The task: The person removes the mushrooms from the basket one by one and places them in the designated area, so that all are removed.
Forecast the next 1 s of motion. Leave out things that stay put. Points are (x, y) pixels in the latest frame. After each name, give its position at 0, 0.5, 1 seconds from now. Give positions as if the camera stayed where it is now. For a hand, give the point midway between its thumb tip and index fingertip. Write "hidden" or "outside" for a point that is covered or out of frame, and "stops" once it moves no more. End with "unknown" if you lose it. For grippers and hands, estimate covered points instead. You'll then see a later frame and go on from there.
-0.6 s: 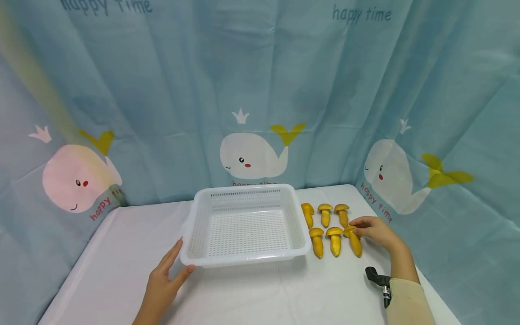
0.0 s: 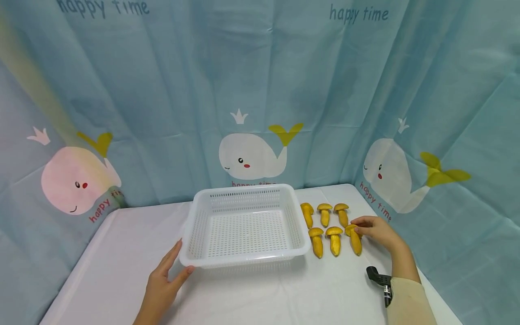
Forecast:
right hand: (349, 228) (349, 227) (350, 216)

